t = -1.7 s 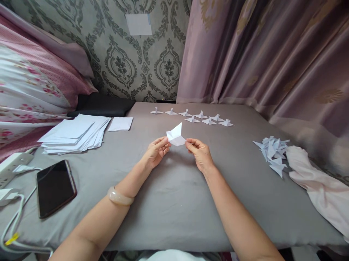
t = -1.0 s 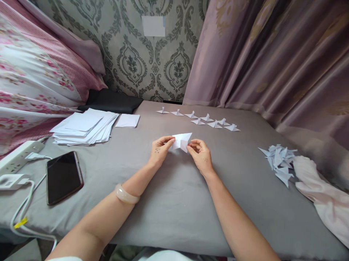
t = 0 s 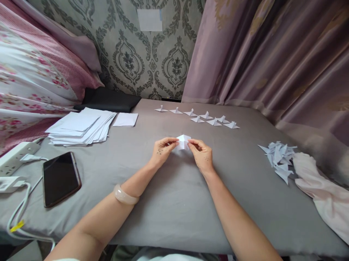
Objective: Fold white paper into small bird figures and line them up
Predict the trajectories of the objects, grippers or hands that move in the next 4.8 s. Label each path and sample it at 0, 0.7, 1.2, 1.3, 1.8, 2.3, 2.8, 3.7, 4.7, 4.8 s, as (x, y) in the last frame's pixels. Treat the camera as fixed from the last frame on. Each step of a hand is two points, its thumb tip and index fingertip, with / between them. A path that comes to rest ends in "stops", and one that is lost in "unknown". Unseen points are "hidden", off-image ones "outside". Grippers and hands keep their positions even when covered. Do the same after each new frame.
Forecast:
white folded origami paper: (183, 142) (183, 145) (184, 145) (182, 144) (184, 140) (184, 141) (185, 143) (182, 145) (182, 152) (182, 153)
left hand: (179, 144)/(179, 142) (179, 145)/(181, 145) (180, 142)/(178, 141) (181, 142)/(179, 142) (182, 144)/(182, 141) (181, 143)/(182, 143) (183, 146)/(184, 145) (181, 148)/(182, 148) stops
right hand: (189, 143)/(188, 141) (190, 143)/(188, 144) (190, 143)/(190, 141) (188, 143)/(187, 139) (188, 143)/(187, 140) (190, 142)/(187, 142) (187, 145)/(185, 144) (186, 149)/(183, 148) stops

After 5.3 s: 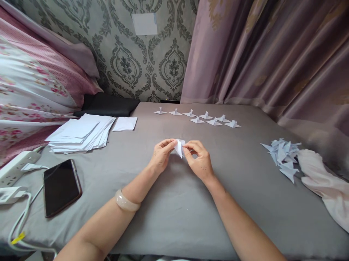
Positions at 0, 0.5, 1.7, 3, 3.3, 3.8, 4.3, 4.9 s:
white folded origami paper: (179, 148) (183, 151) (181, 154) (182, 147) (184, 150) (184, 144) (185, 143) (186, 148)
left hand: (177, 141)/(176, 143) (182, 145)/(179, 145) (181, 144)/(179, 149) (183, 147)/(181, 146) (186, 153)/(181, 150) (186, 152)/(180, 147) (185, 151)/(179, 142) (187, 151)/(185, 150)

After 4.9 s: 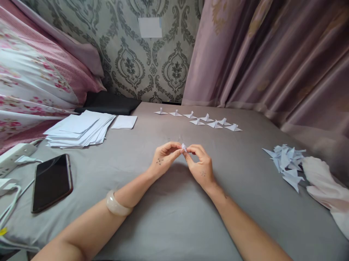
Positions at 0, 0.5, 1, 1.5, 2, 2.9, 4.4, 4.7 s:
white folded origami paper: (184, 148) (184, 148) (184, 150) (183, 150) (183, 152) (182, 157) (178, 152) (179, 153)
left hand: (184, 151)/(182, 150) (183, 152)/(183, 149) (183, 151)/(183, 151) (183, 151)/(183, 152) (184, 151)/(183, 153) (183, 152)/(182, 153) (178, 145)/(174, 150) (178, 144)/(177, 152)
right hand: (186, 152)/(185, 152) (187, 153)/(186, 150) (185, 154)/(186, 152) (184, 153)/(185, 153) (185, 154)/(185, 154) (185, 153)/(183, 153) (180, 152)/(178, 154) (178, 155)/(178, 158)

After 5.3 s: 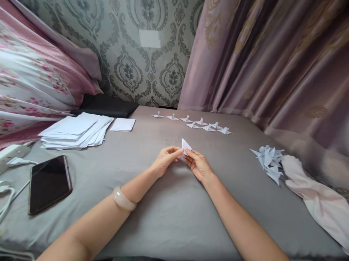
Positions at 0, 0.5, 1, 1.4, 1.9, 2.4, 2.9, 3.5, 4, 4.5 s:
white folded origami paper: (186, 146) (184, 150) (185, 157) (183, 155) (181, 156) stops
left hand: (183, 149)/(182, 151) (185, 155)/(184, 156) (188, 160)/(184, 162) (185, 157)/(183, 159) (174, 150)/(180, 148) (179, 161)/(181, 158) (178, 158)/(179, 160) (177, 156)/(176, 157) stops
right hand: (185, 150)/(186, 151) (183, 154)/(184, 152) (184, 153)/(186, 155) (183, 155)/(183, 154) (186, 158)/(180, 156) (187, 161)/(182, 157) (185, 159)/(181, 159) (184, 158)/(183, 160) stops

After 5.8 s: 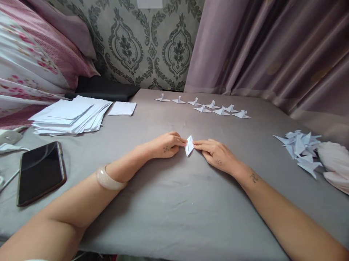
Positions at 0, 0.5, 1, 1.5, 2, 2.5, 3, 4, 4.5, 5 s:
white folded origami paper: (189, 146) (189, 146) (189, 146) (189, 146) (189, 145) (191, 142) (193, 131) (190, 150) stops
left hand: (176, 146)/(189, 148) (172, 145)/(188, 148) (171, 147)/(189, 152) (175, 149)/(188, 153) (190, 155)/(188, 147) (189, 149)/(186, 152) (189, 133)/(188, 134) (183, 146)/(189, 146) (183, 150)/(186, 150) (183, 148)/(186, 150)
right hand: (202, 149)/(191, 148) (203, 149)/(191, 148) (203, 151)/(191, 147) (201, 149)/(187, 145) (200, 144)/(190, 139) (205, 138)/(198, 135) (197, 133)/(194, 138) (196, 148)/(196, 149) (197, 154)/(191, 151) (196, 152)/(191, 152)

